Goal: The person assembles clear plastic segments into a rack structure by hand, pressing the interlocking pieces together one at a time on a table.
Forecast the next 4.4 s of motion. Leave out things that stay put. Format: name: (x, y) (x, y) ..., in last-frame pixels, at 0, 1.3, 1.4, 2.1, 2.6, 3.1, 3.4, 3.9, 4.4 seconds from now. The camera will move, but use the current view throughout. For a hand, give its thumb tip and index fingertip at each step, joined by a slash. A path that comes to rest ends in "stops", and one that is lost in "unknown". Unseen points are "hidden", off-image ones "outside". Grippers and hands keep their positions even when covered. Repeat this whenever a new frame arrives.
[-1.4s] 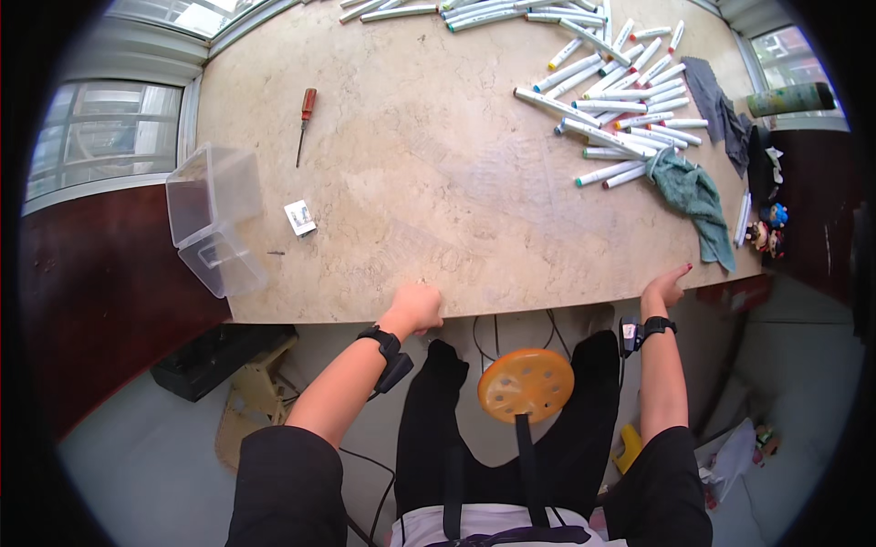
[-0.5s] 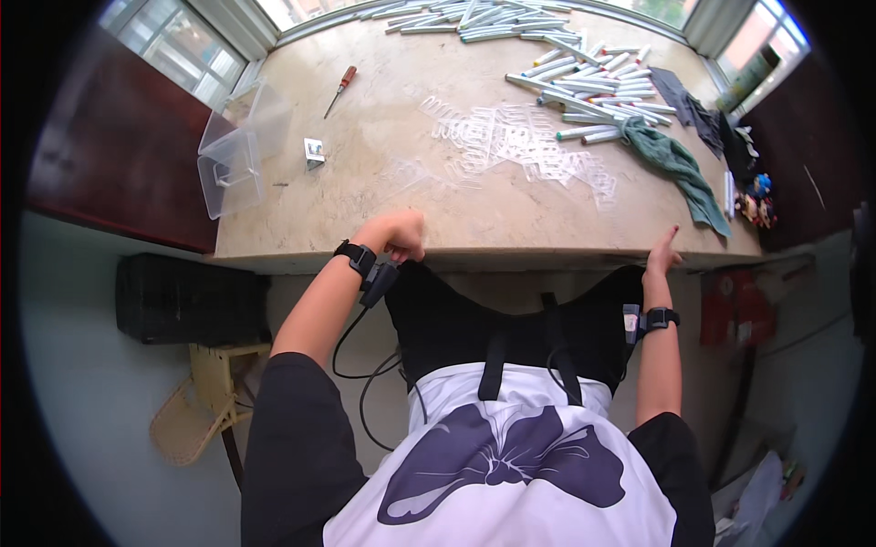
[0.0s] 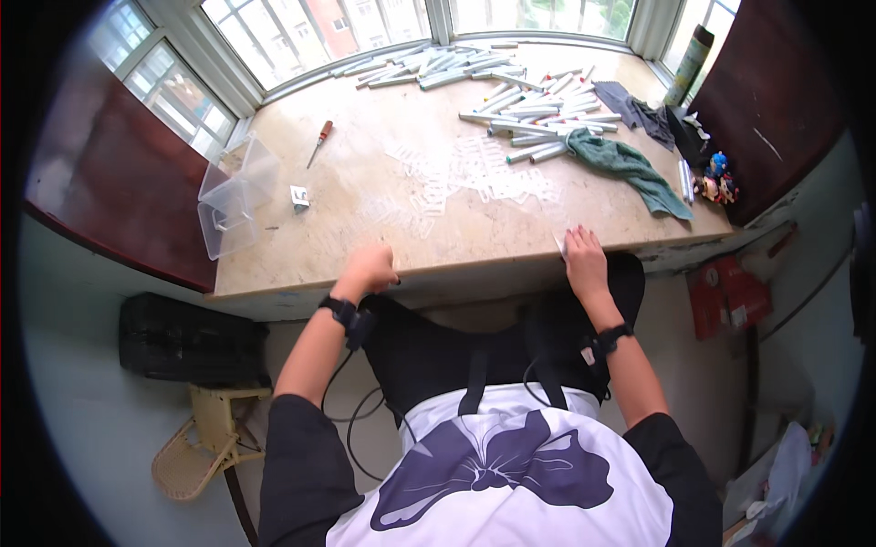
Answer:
clear slotted plastic divider: hidden hidden hidden (499, 245) (485, 246) (481, 246) (480, 247) (478, 249) (486, 261)
left hand: (393, 280)/(380, 282) (453, 230)/(447, 215) (454, 229)/(449, 212) (449, 231)/(449, 222) stops
right hand: (565, 256)/(572, 232) (554, 218)/(565, 189) (565, 225)/(577, 203) (492, 242)/(491, 227) (475, 242)/(476, 224) (474, 254)/(476, 226) (478, 261)/(474, 224) (471, 248)/(466, 225) (478, 240)/(481, 231)

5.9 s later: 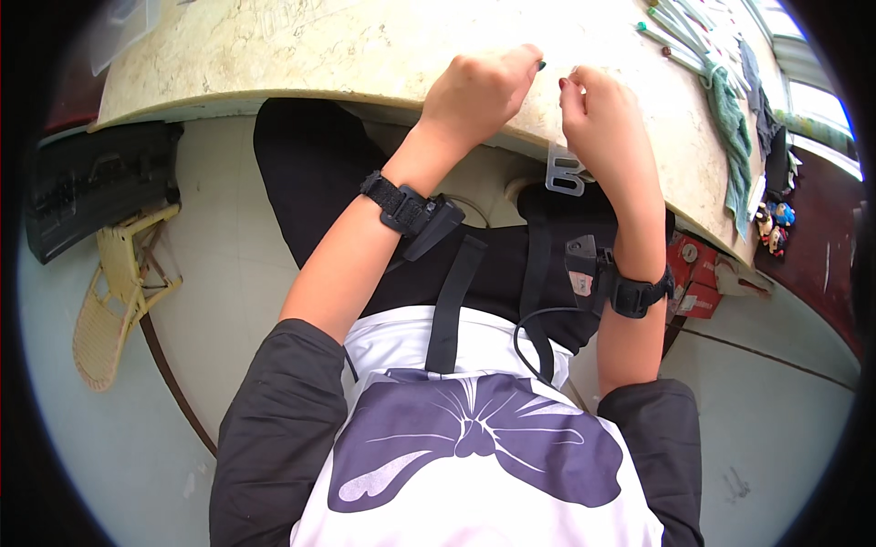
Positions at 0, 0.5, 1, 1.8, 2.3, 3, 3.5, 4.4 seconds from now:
long clear plastic rack strip: (568, 72) (595, 78) (707, 175) (663, 137) (563, 83) (559, 84) (553, 87) (577, 86)
clear slotted plastic divider: (565, 148) (598, 137) (708, 257) (726, 253) hidden hidden hidden (613, 139)
left hand: (535, 69)/(538, 61) (562, 49)/(558, 44) (666, 111)/(673, 95) (616, 58)/(612, 21) (518, 38)/(509, 27) (516, 45)/(509, 34) (514, 56)/(508, 44) (526, 44)/(514, 42)
right hand: (563, 84)/(567, 96) (596, 112)/(586, 110) (734, 255)/(728, 185) (743, 238)/(759, 202) (571, 109)/(574, 107) (563, 120)/(560, 105) (564, 108)/(561, 93) (591, 120)/(611, 100)

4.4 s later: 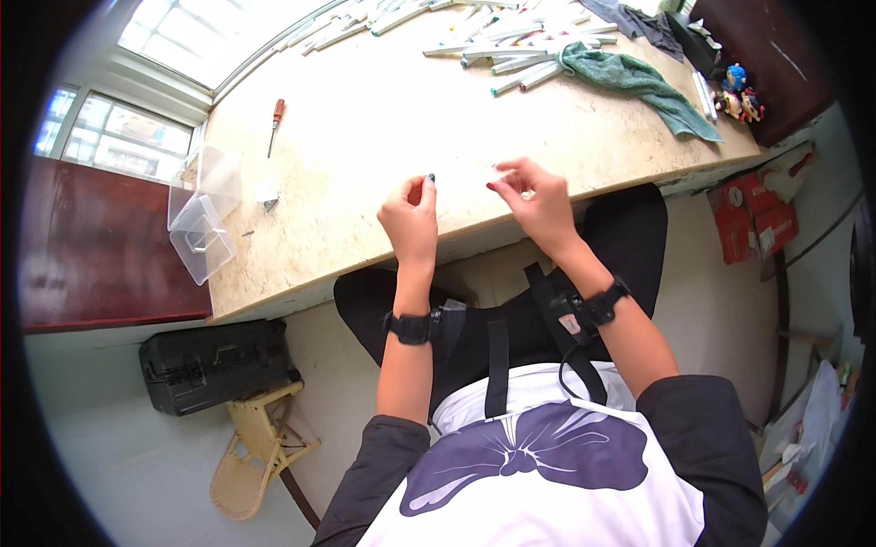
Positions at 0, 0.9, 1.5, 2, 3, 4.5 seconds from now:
long clear plastic rack strip: (472, 178) (499, 132) (476, 166) (424, 215) (489, 208) (484, 163)
clear slotted plastic divider: (517, 189) (609, 210) (596, 218) (557, 213) (570, 273) hidden
left hand: (428, 180)/(426, 182) (460, 207)/(458, 197) (470, 215)/(466, 206) (320, 224)/(333, 221) (440, 216)/(436, 215) (438, 176)/(435, 177)
right hand: (493, 191)/(496, 167) (570, 209)/(568, 183) (550, 222)/(548, 195) (580, 164)/(578, 136) (552, 208)/(533, 161) (471, 203)/(461, 181)

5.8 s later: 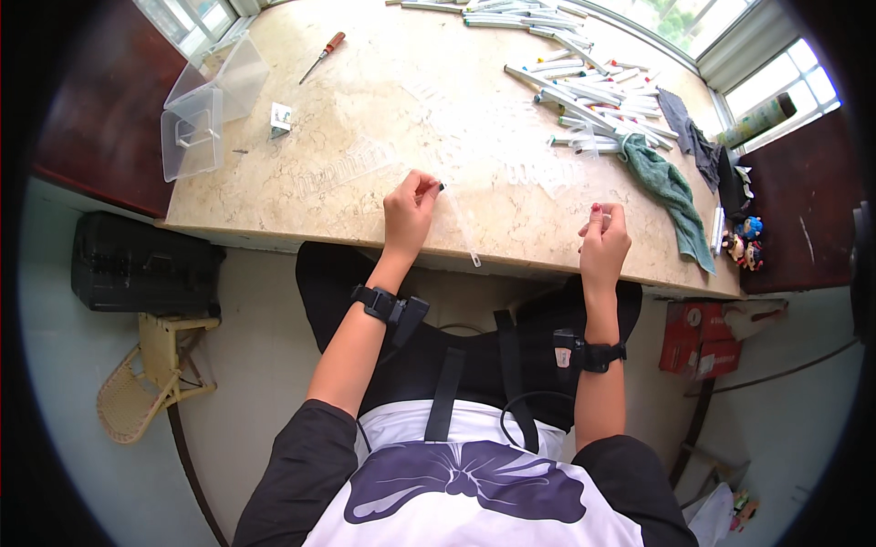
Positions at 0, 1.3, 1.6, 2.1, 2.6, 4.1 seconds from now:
long clear plastic rack strip: (504, 185) (499, 191) (493, 194) (487, 196) (496, 195) (505, 191)
clear slotted plastic divider: (461, 227) (444, 223) (444, 228) (445, 231) (451, 236) (458, 233)
clear slotted plastic divider: (591, 171) (572, 178) stops
right hand: (597, 206)/(594, 216) (565, 207)/(558, 198) (534, 214)/(534, 209) (524, 211)/(526, 204) (526, 208)/(542, 194) (558, 155)/(575, 155)

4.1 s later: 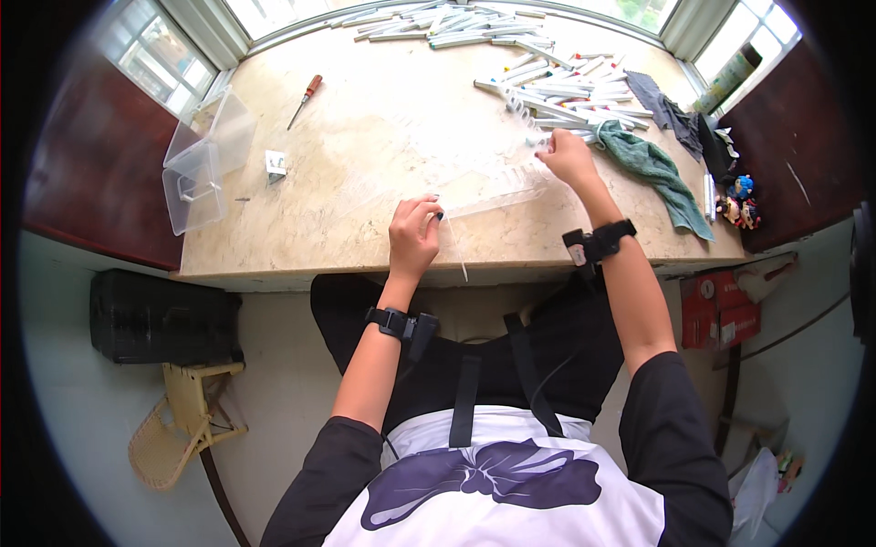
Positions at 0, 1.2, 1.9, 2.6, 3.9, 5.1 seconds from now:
long clear plastic rack strip: (493, 200) (496, 198) (498, 198) (487, 185) (497, 187) (489, 183)
clear slotted plastic divider: (456, 246) (466, 248) (466, 248) (465, 235) (473, 252) (479, 249)
clear slotted plastic divider: (524, 116) (488, 230) (477, 231) (474, 231) (467, 242) (468, 238)
right hand: (539, 156)/(556, 152) (498, 245)/(486, 203) (494, 277)/(477, 235) (493, 248)/(472, 203) (467, 217)/(466, 192) (445, 210)/(441, 176)

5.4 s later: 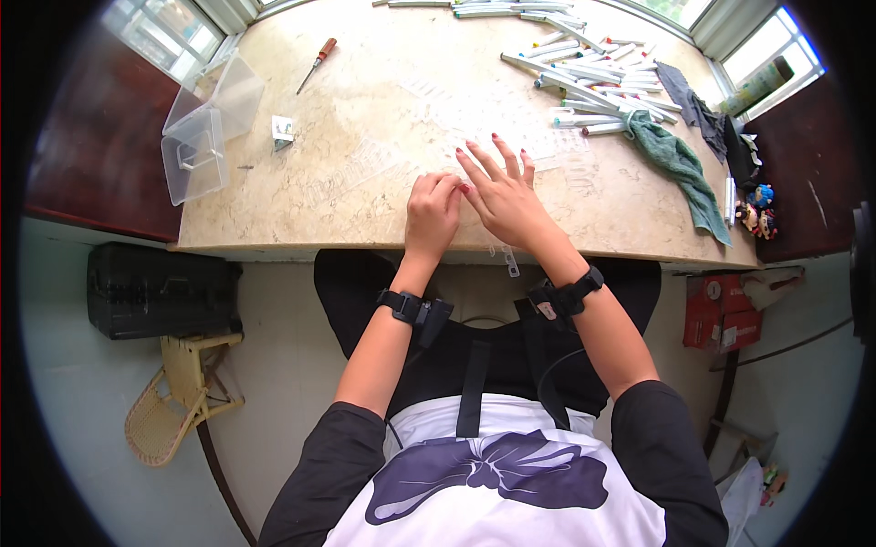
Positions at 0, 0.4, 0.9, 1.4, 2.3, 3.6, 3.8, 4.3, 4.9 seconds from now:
long clear plastic rack strip: (506, 164) (511, 165) (507, 166) (502, 156) (529, 179) (524, 164) (524, 164) (516, 168) (507, 171)
clear slotted plastic divider: (497, 235) (498, 232) (495, 232) (490, 221) (545, 224) (517, 222) (514, 220) (490, 221) (487, 221)
clear slotted plastic divider: (579, 163) (579, 163) (579, 163) (579, 163) (579, 163) (579, 163) (579, 163) (579, 163) (575, 214)
clear slotted plastic divider: hidden hidden hidden hidden hidden (590, 121) (631, 131) (647, 147) (634, 191)
left hand: (454, 191)/(458, 180) (455, 189)/(457, 184) (454, 191)/(455, 185) (445, 187)/(443, 186) (477, 198)/(472, 198) (480, 200)/(477, 198) (478, 199)/(475, 196) (464, 192)/(462, 190) (455, 191)/(455, 188)
right hand: (465, 190)/(461, 155) (465, 192)/(464, 151) (476, 203)/(486, 140) (511, 224)/(525, 219) (583, 234)/(581, 220) (599, 141)/(596, 154) (637, 155)/(636, 168) (660, 162)/(660, 164) (557, 267)/(568, 243)

